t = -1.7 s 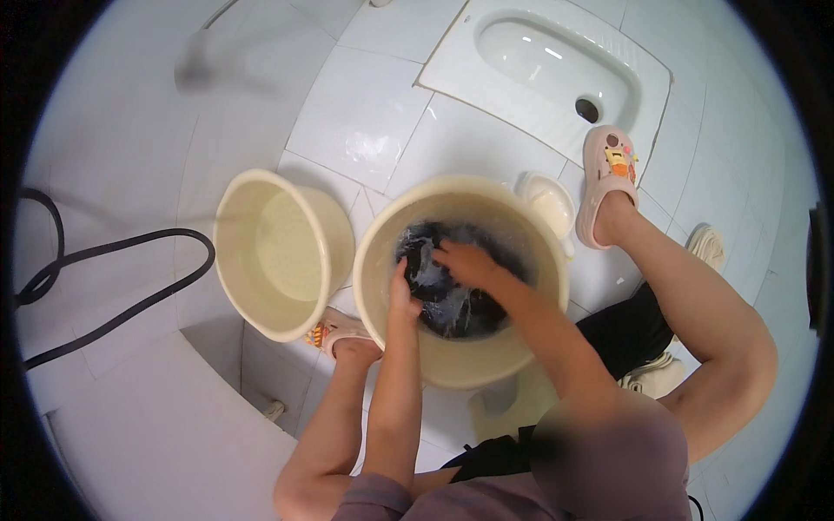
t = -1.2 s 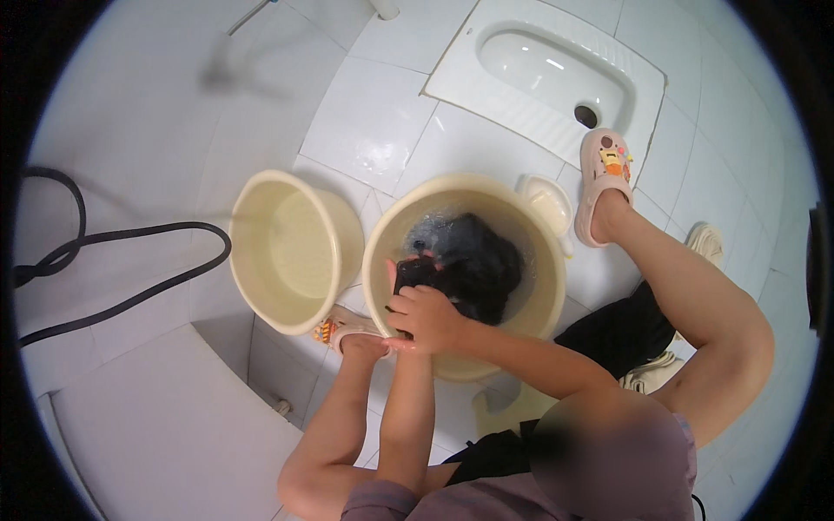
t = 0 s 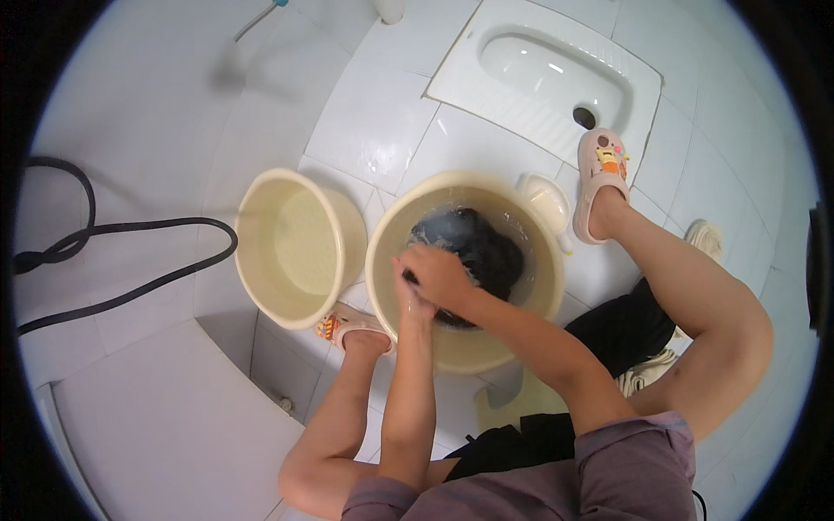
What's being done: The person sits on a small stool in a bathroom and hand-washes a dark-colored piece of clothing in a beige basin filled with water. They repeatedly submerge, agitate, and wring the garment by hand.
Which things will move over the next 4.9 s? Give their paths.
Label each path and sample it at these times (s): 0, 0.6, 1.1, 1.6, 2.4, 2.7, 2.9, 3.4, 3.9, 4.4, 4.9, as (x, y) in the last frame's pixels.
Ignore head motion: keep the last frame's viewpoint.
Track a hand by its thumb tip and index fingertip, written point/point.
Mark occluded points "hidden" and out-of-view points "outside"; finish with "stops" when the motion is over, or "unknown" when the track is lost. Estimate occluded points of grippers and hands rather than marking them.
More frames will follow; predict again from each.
dark wet garment: (469, 260) (447, 298) (399, 353) (456, 272) (449, 282) (465, 283) (458, 262) (445, 276) (457, 271) (451, 270) (442, 285)
left hand: (398, 259)/(423, 250) (319, 290)/(363, 271) (233, 316)/(256, 290) (409, 277)/(409, 274) (399, 276)/(418, 263) (410, 260)/(430, 251) (385, 258)/(402, 249) (390, 260)/(411, 246) (409, 272)/(429, 257) (387, 266)/(398, 261) (383, 260)/(406, 248)
right hand: (406, 275)/(409, 270) (443, 282)/(438, 302) (452, 377)/(451, 375) (477, 250)/(482, 228) (404, 344)/(414, 333) (455, 237)/(463, 235) (461, 239)/(466, 226) (413, 351)/(407, 340) (408, 293)/(419, 282) (464, 257)/(462, 240) (409, 373)/(405, 354)

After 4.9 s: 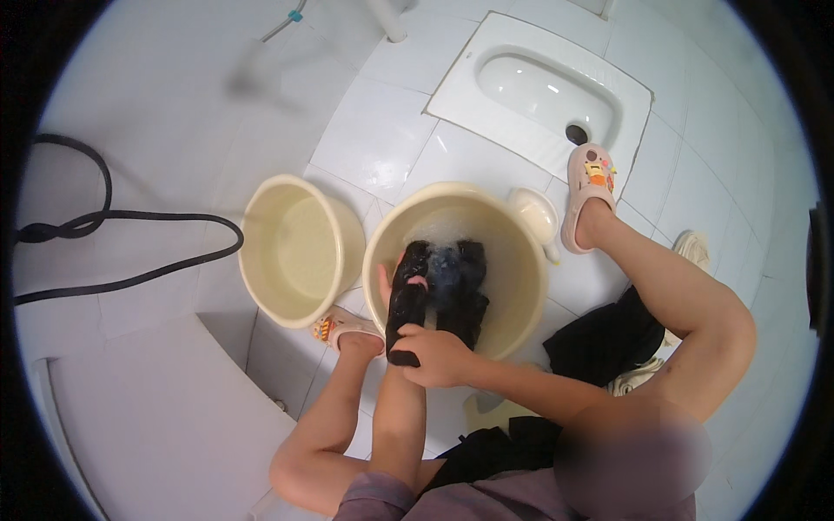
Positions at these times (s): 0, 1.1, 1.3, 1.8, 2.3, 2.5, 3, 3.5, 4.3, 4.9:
dark wet garment: (437, 289) (444, 271) (438, 294) (453, 278) (446, 292) (450, 281) (446, 284) (456, 268) (442, 297) (437, 309)
left hand: (382, 265)/(404, 255) (386, 270)/(404, 263) (389, 268)/(415, 256) (397, 275)/(422, 263) (386, 279)/(405, 273) (383, 274)/(406, 268) (397, 280)/(421, 267) (397, 268)/(413, 259) (382, 285)/(403, 270) (384, 265)/(402, 260)
right hand: (401, 368)/(398, 350) (435, 301)/(429, 286) (415, 376)/(412, 357) (409, 296)/(419, 278) (446, 271)/(443, 253) (435, 274)/(430, 259) (401, 358)/(399, 332) (463, 223)/(476, 213) (394, 383)/(391, 361) (431, 299)/(420, 265)

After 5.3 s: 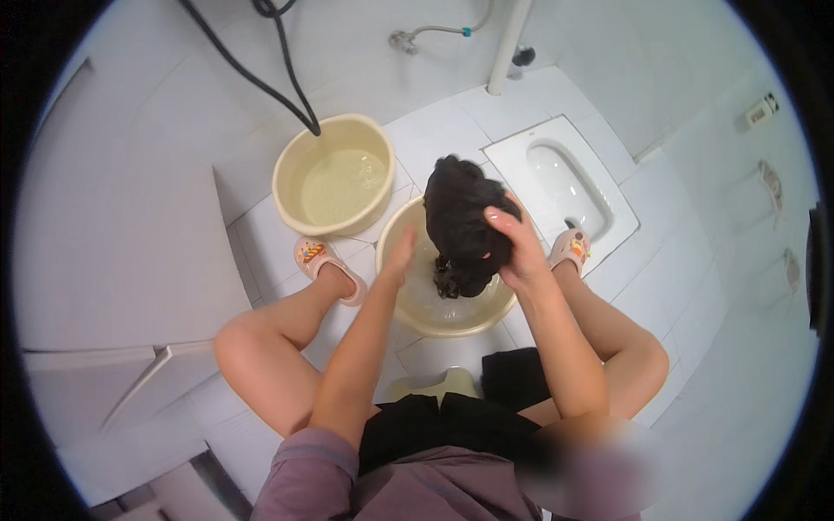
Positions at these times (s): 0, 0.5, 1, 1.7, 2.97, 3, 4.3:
dark wet garment: (463, 221) (605, 213) (437, 258) (452, 259) (461, 272) (463, 273) (452, 272)
left hand: (414, 227)/(419, 235) (446, 228)/(455, 229) (425, 178)/(429, 178) (440, 207)/(446, 201) (412, 248)/(430, 244) (411, 249)/(428, 244) (410, 231)/(435, 236)
right hand: (495, 208)/(486, 192) (642, 209)/(612, 168) (469, 325)/(464, 302) (454, 265)/(457, 262) (419, 271)/(427, 263) (421, 264)/(430, 260) (408, 302)/(416, 281)

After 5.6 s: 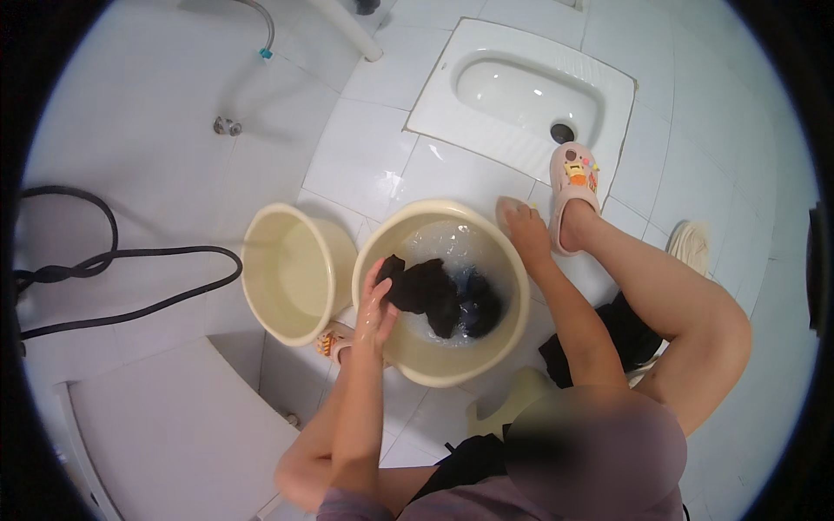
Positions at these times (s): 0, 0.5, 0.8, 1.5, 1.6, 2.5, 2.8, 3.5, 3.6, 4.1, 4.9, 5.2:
dark wet garment: (438, 294) (459, 309) (451, 310) (354, 378) (363, 366) (394, 428) (365, 388) (361, 406) (363, 406) (341, 469) (362, 407) (368, 412)
white soap bar: (513, 215) (432, 246) (455, 267) (375, 342) (384, 333) (307, 370) (387, 334) (396, 352) (396, 341) (319, 371) (388, 342) (395, 348)
left hand: (392, 281)/(387, 261) (428, 294)/(415, 294) (417, 296)/(410, 291) (263, 401)/(242, 375) (274, 389)/(254, 364) (234, 416)/(224, 384) (214, 454)/(248, 446) (148, 508)/(194, 519) (152, 490)/(199, 506) (150, 487)/(193, 499) (144, 502)/(191, 514) (135, 520)/outside
right hand: (518, 225)/(513, 207) (446, 255)/(444, 227) (459, 267)/(454, 255) (368, 328)/(370, 309) (364, 325)/(365, 305) (316, 352)/(312, 330) (363, 336)/(359, 318) (374, 341)/(370, 324) (368, 337)/(365, 318) (319, 360)/(311, 343) (360, 337)/(355, 323) (379, 338)/(377, 325)

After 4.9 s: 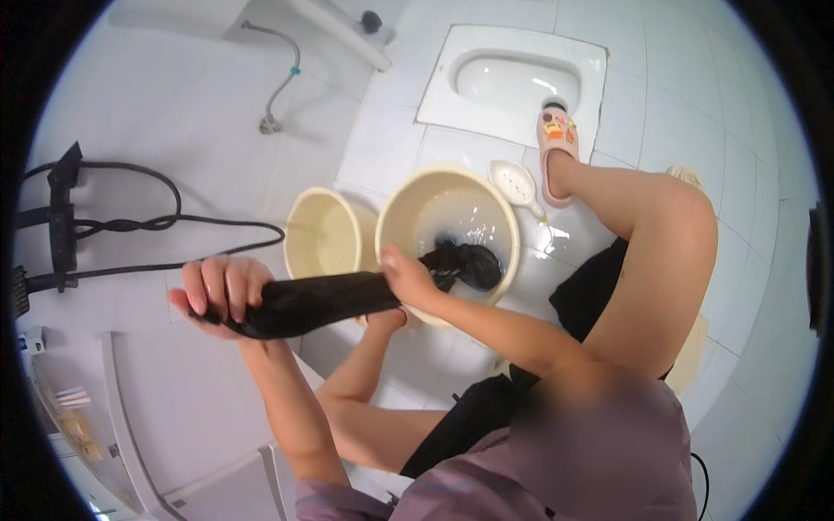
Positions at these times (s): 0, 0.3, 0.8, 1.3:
dark wet garment: (358, 294) (363, 298) (361, 300) (333, 304)
white soap bar: (388, 260) (396, 271) (388, 268) (347, 263)
right hand: (370, 269)/(367, 259) (388, 274)/(386, 264) (376, 275)/(375, 264) (345, 275)/(339, 258)

